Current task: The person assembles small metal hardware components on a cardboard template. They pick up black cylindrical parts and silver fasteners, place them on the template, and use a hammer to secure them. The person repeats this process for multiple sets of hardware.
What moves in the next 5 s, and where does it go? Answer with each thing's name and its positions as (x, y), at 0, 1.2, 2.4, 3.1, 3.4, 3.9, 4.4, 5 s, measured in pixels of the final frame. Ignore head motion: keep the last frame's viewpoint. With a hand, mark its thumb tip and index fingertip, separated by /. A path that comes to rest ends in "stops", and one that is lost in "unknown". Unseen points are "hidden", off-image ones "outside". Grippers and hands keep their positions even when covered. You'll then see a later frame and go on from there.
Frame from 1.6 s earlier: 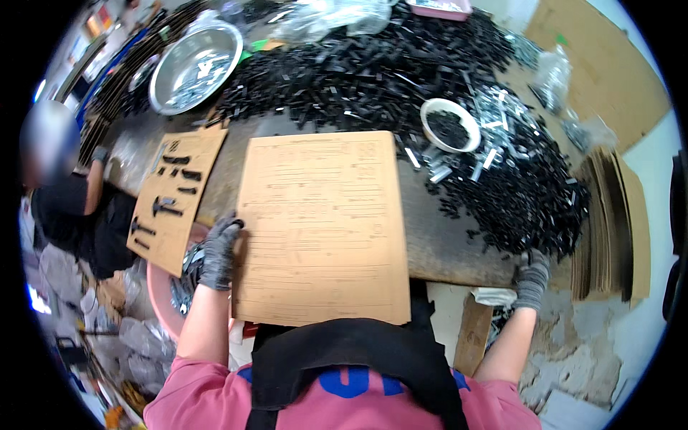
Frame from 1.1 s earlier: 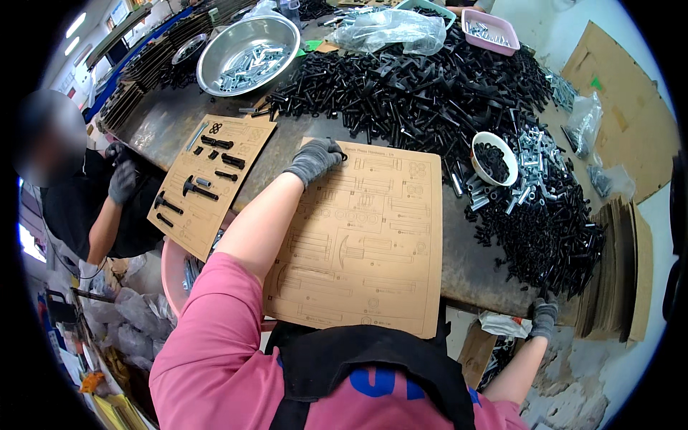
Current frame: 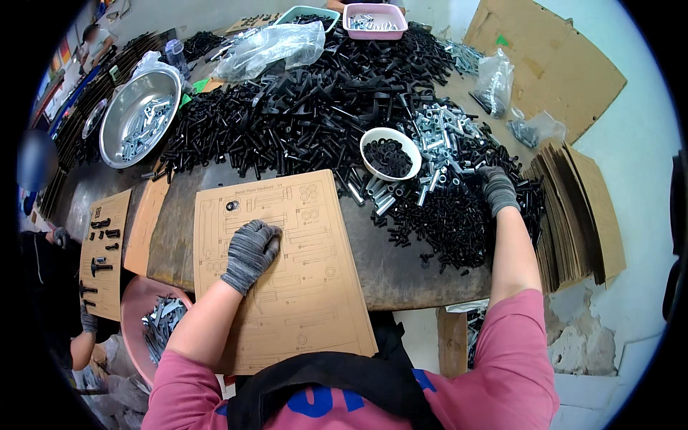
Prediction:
long black hex bolt: hidden hidden hidden hidden hidden hidden (384, 288) (257, 358)
left hand: (277, 240)/(276, 233) (272, 240)/(272, 233) (335, 251)/(335, 230) (289, 232)/(289, 220) (298, 239)/(300, 223) (302, 242)/(300, 222) (306, 258)/(307, 249) (275, 248)/(277, 239)
right hand: (488, 185)/(479, 171) (483, 198)/(480, 184) (387, 218)/(386, 216) (311, 250)/(306, 239) (335, 254)/(331, 239) (382, 263)/(380, 252) (388, 266)/(381, 267) (274, 359)/(267, 352)

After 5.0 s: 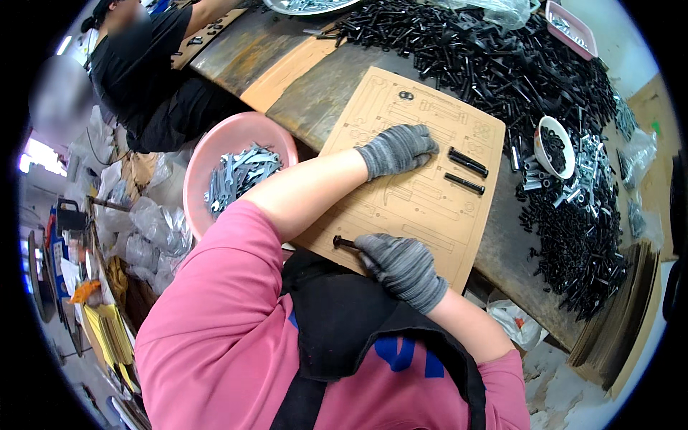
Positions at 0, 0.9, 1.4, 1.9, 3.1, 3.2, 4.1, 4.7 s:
black T-handle pin: hidden hidden hidden hidden hidden hidden (560, 135) (484, 201)
left hand: (428, 157)/(433, 151) (419, 156)/(426, 151) (421, 156)/(426, 151) (424, 157)/(429, 151) (417, 162)/(423, 156) (417, 163)/(424, 156) (421, 160)/(426, 156) (394, 205)/(391, 192)
right hand: (365, 256)/(364, 245) (484, 224)/(489, 212) (528, 186)/(527, 183) (425, 193)/(430, 183) (578, 126)/(587, 117) (577, 129)/(586, 117) (562, 152)/(564, 141) (473, 207)/(469, 193)

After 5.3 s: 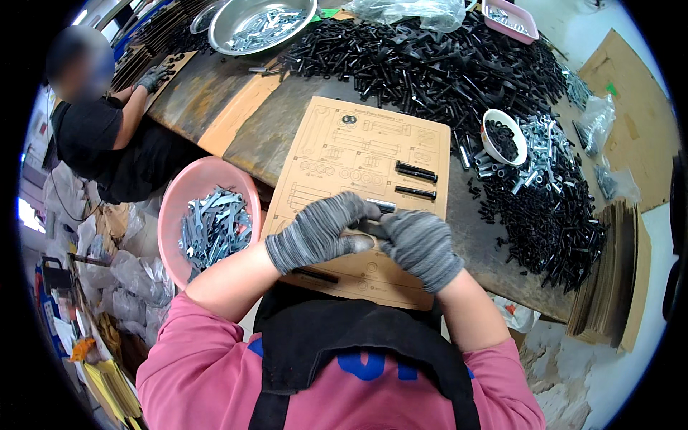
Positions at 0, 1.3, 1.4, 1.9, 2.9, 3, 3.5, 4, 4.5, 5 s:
black T-handle pin: (371, 228) (310, 245) stops
left hand: (369, 244)/(374, 215) (329, 229)/(334, 212) (387, 234)/(394, 216) (468, 199)/(469, 189) (427, 169)/(429, 164) (388, 157)/(391, 152) (357, 165)/(356, 158) (361, 174)/(365, 160) (368, 171)/(372, 156) (372, 170)/(376, 158)
right hand: (380, 238)/(390, 227) (450, 237)/(456, 223) (493, 243)/(502, 233) (492, 232)/(497, 228) (477, 203)/(477, 199) (456, 190)/(457, 186) (383, 161)/(382, 155) (390, 162)/(386, 158) (391, 160)/(388, 156) (413, 158)/(415, 151)

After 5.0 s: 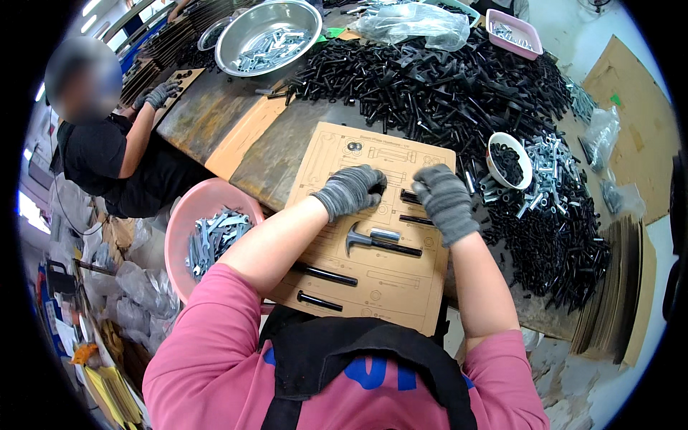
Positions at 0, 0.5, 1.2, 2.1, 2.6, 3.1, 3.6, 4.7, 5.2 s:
left hand: (376, 197)/(380, 185) (421, 189)/(420, 172) (474, 217)/(476, 207) (368, 180)/(375, 170) (329, 180)/(333, 170) (331, 189)/(336, 175) (341, 187)/(339, 177) (333, 179)/(337, 158) (364, 117)/(362, 102)
right hand: (417, 185)/(419, 178) (510, 238)/(513, 236) (485, 249)/(488, 241) (488, 241)/(490, 235) (456, 219)/(458, 215) (341, 183)/(349, 178) (357, 177)/(357, 173) (428, 145)/(431, 133) (412, 117)/(414, 100)

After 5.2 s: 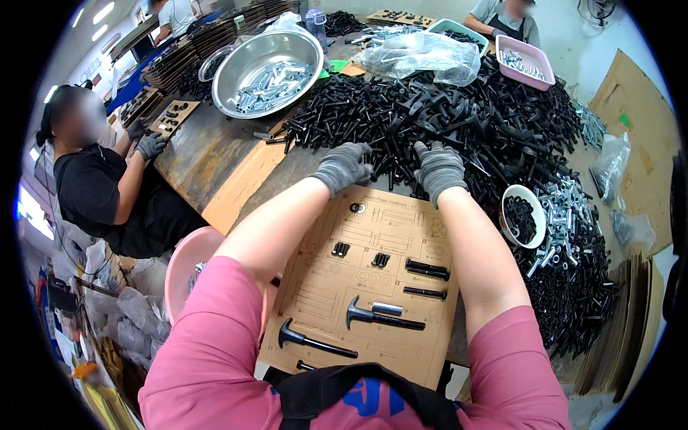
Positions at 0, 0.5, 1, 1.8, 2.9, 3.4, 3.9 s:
pair of medium black bolts: hidden hidden (373, 155) (343, 224) (355, 230) stops
pair of medium black bolts: hidden hidden (406, 147) (389, 177) (400, 231) (395, 237) (388, 238)
left hand: (369, 170)/(368, 152) (377, 167)/(378, 160) (369, 172)/(365, 158) (337, 215)/(341, 204) (342, 230)/(348, 211) (351, 232)/(361, 219) (346, 231)/(361, 217)
right hand: (421, 168)/(424, 148) (418, 160)/(419, 152) (403, 145)/(404, 144) (392, 184)/(393, 165) (407, 236)/(410, 222) (403, 243)/(401, 226) (398, 242)/(397, 225)

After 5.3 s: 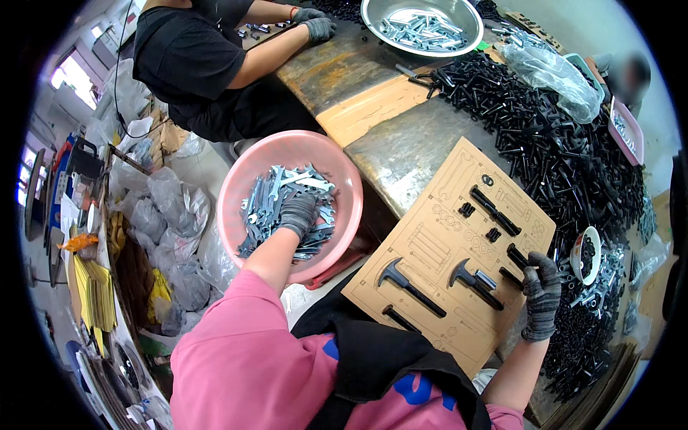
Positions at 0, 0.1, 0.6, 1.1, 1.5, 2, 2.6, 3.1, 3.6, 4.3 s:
flat silver wrenches: hidden (314, 195) (417, 219) (458, 252) (457, 273) (484, 191) (448, 166) (450, 164) hidden hidden
left hand: (320, 208)/(316, 201) (311, 197)/(305, 195) (409, 205)/(415, 201) (461, 241)/(464, 246) (453, 284)/(459, 272) (488, 197)/(486, 193) (448, 174)/(440, 162) (446, 175)/(439, 169) (463, 168)/(469, 160) (476, 179)/(474, 170)
right hand: (527, 272)/(531, 259) (524, 270)/(528, 256) (434, 260)/(432, 236) (485, 277)/(487, 264) (463, 290)/(469, 268) (526, 251)/(529, 237) (578, 244)/(583, 232) (577, 246)/(584, 233) (591, 221)/(593, 217) (484, 196)/(485, 191)

